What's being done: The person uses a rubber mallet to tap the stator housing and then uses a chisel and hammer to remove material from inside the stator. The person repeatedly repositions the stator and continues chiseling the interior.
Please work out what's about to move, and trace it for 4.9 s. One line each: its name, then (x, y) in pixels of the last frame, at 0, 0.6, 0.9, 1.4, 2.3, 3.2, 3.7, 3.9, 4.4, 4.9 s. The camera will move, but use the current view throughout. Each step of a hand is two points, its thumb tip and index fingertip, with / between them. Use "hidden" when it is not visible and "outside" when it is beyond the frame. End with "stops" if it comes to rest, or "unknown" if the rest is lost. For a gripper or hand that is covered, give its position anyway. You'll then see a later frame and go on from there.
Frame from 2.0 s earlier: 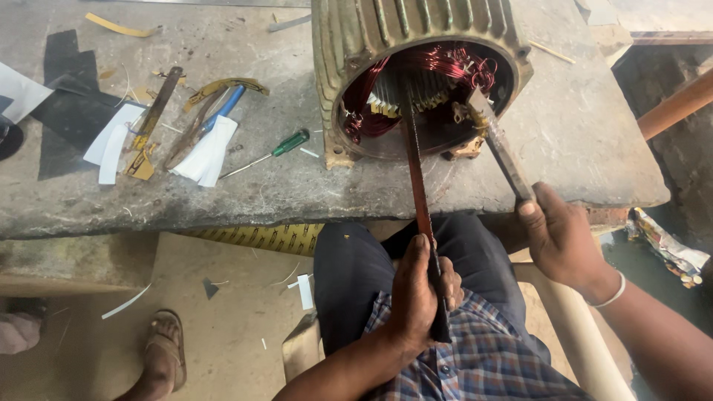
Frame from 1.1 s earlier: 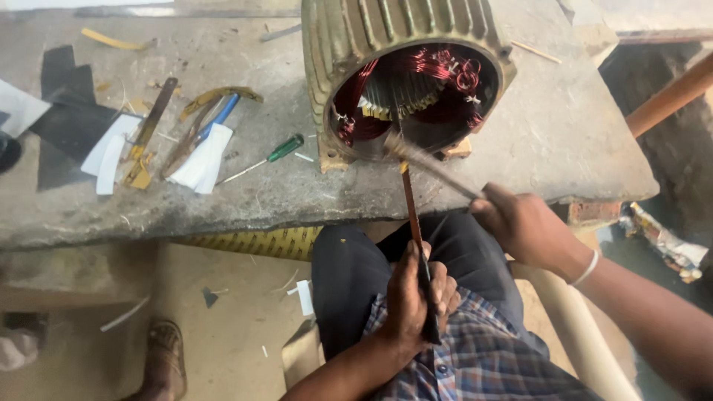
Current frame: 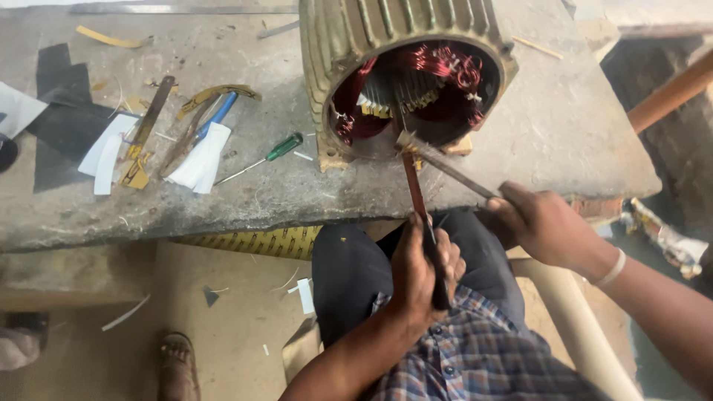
orange hacksaw blade with black taped grip: (416, 195) (411, 206) (417, 208) (424, 200) (424, 195) (418, 192) (441, 199) (441, 200) (439, 202) (435, 198)
flat steel bar: (474, 186) (569, 125) (495, 164) (524, 144) (485, 172) (485, 156) (550, 126) (549, 124) (540, 125) (587, 98)
left hand: (411, 211)/(432, 236) (407, 239)/(426, 247) (417, 241)/(435, 252) (426, 232)/(445, 239) (423, 223)/(441, 230) (418, 213)/(439, 222) (443, 219)/(475, 257) (442, 224)/(475, 264) (439, 229)/(461, 244) (433, 223)/(455, 235)
right hand: (502, 204)/(513, 213) (530, 177)/(525, 175) (507, 189)/(518, 194) (538, 174)/(554, 185) (508, 186)/(524, 193) (509, 181)/(525, 184) (563, 161)/(584, 172) (571, 161)/(594, 174) (553, 163)/(565, 165) (565, 145)/(572, 146)

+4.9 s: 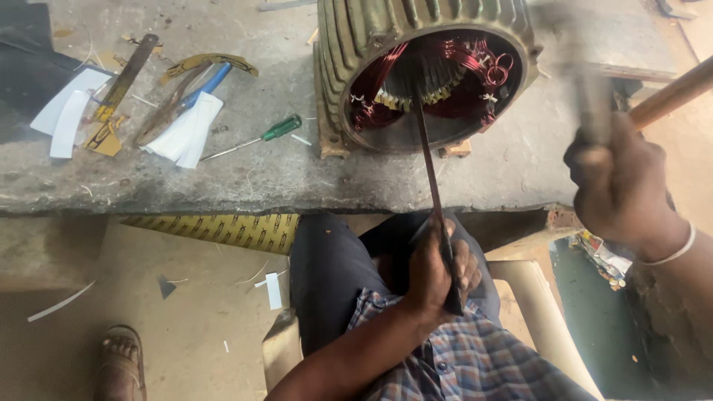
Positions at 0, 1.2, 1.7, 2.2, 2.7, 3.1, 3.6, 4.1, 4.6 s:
orange hacksaw blade with black taped grip: (435, 195) (439, 197) (454, 195) (450, 199) (441, 199) (442, 194) (437, 185) (435, 182) (457, 195)
flat steel bar: (593, 111) (511, 133) (549, 119) (546, 113) (569, 86) (562, 102) (619, 81) (513, 125) (561, 102)
left hand: (430, 220)/(451, 233) (446, 221)/(463, 231) (455, 224)/(480, 248) (448, 224)/(472, 242) (441, 225)/(460, 242) (440, 216)/(461, 232) (438, 203)/(453, 215) (437, 203)/(453, 215) (459, 219)/(479, 234)
right hand: (569, 153)/(571, 156) (539, 165)/(555, 169) (575, 151)/(595, 161) (567, 146)/(577, 147) (565, 135)/(574, 135) (575, 149)/(575, 147) (594, 118)/(597, 123) (551, 148)/(556, 149) (584, 130)/(590, 106)

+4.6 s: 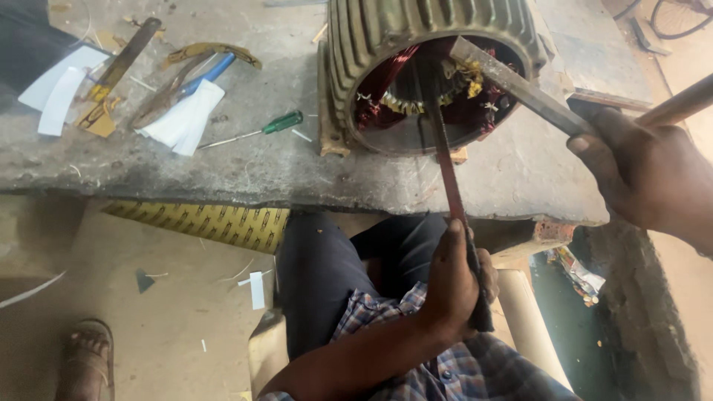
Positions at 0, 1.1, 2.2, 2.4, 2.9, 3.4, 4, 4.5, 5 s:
orange hacksaw blade with black taped grip: (453, 198) (440, 197) (438, 197) (442, 185) (440, 207) (437, 180) (444, 214) (448, 212) (452, 209)
flat steel bar: (557, 115) (613, 69) (534, 100) (523, 142) (515, 147) (514, 136) (546, 104) (545, 97) (532, 94)
left hand: (454, 222)/(472, 237) (440, 230)/(454, 246) (438, 220)/(450, 233) (443, 205)/(456, 219) (440, 232)/(456, 248) (427, 187)/(451, 206) (427, 235)/(464, 256) (433, 234)/(464, 260) (437, 228)/(471, 256)
right hand: (577, 142)/(583, 121) (618, 101)/(628, 106) (567, 137)/(578, 122) (534, 159)/(565, 144) (529, 175)/(561, 150) (540, 159)/(562, 146) (568, 134)/(606, 117) (574, 133)/(610, 115) (561, 121)/(582, 106)

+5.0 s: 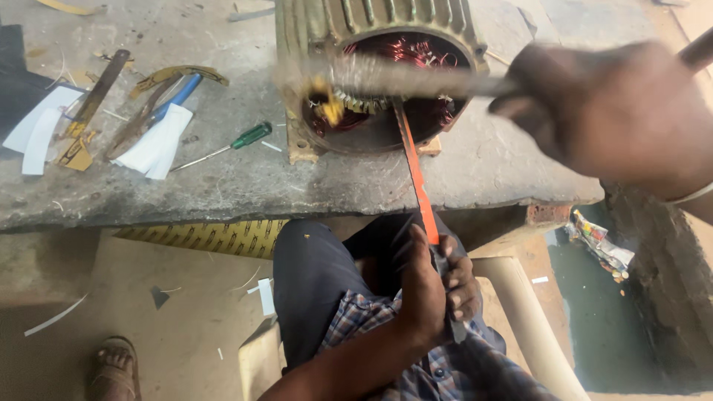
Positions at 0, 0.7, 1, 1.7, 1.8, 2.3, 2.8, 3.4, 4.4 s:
orange hacksaw blade with black taped grip: (424, 206) (419, 188) (422, 183) (418, 205) (420, 202) (427, 201) (429, 197) (421, 197) (422, 188)
flat steel bar: (474, 84) (480, 124) (470, 107) (485, 90) (484, 85) (465, 32) (480, 116) (468, 46) (476, 110)
left hand: (410, 227)/(446, 252) (413, 198)/(438, 226) (419, 192)/(445, 219) (411, 216)/(437, 249) (412, 218)/(440, 250) (422, 217)/(448, 249) (422, 216)/(450, 247) (412, 214)/(442, 245) (419, 201)/(444, 232)
right hand: (503, 109)/(528, 91) (494, 147)/(513, 116) (490, 128)/(514, 111) (504, 120)/(542, 88) (508, 118)/(546, 83) (509, 87)/(539, 53) (505, 127)/(528, 104) (493, 82)/(521, 54) (496, 119)/(525, 102)

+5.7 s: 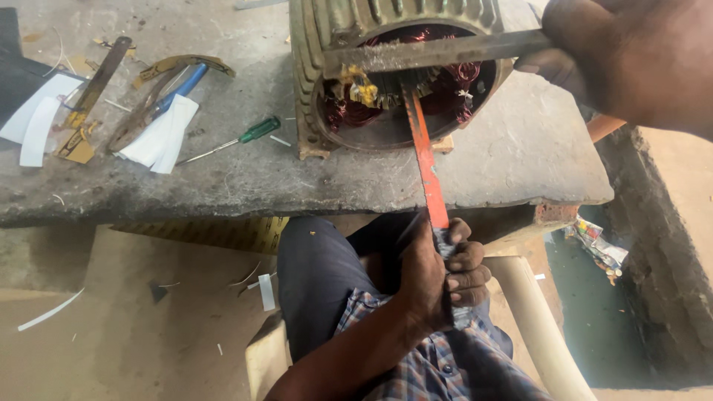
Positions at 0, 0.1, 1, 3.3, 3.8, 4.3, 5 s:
orange hacksaw blade with black taped grip: (433, 194) (437, 193) (445, 184) hidden (227, 233) outside outside
flat steel bar: (496, 47) (496, 55) (466, 55) (521, 128) stops
left hand: (429, 208)/(452, 241) (430, 206)/(456, 241) (440, 190)/(465, 224) unknown
right hand: (521, 88)/(546, 57) (533, 99)/(565, 68) (514, 105)/(538, 81) (560, 72)/(563, 69) unknown

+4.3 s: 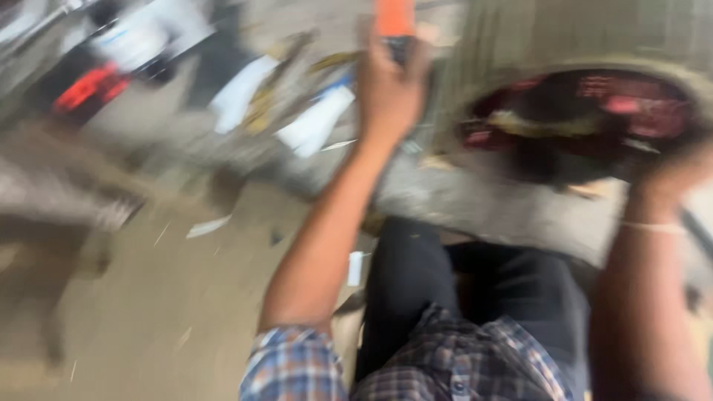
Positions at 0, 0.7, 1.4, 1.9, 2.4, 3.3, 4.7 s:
orange hacksaw blade with black taped grip: (393, 13) outside (299, 112) (300, 116) (298, 107) (410, 245) (560, 210)
flat steel bar: (696, 231) (696, 231) (696, 231) (696, 231) (696, 231) (696, 231) outside
thin wooden stick: hidden outside (599, 236) (604, 234) (561, 212) (544, 160) hidden
left hand: (435, 30)/(389, 4) (415, 83)/(388, 75) (377, 239)/(366, 241) (376, 239)/(367, 244) (376, 238)/(367, 243) (351, 334)/(351, 325) (557, 232)/(573, 254)
right hand: outside/(705, 88) outside (568, 169)/(565, 126) (567, 159)/(557, 129) (545, 182)/(561, 147) (645, 200)/(643, 191) outside

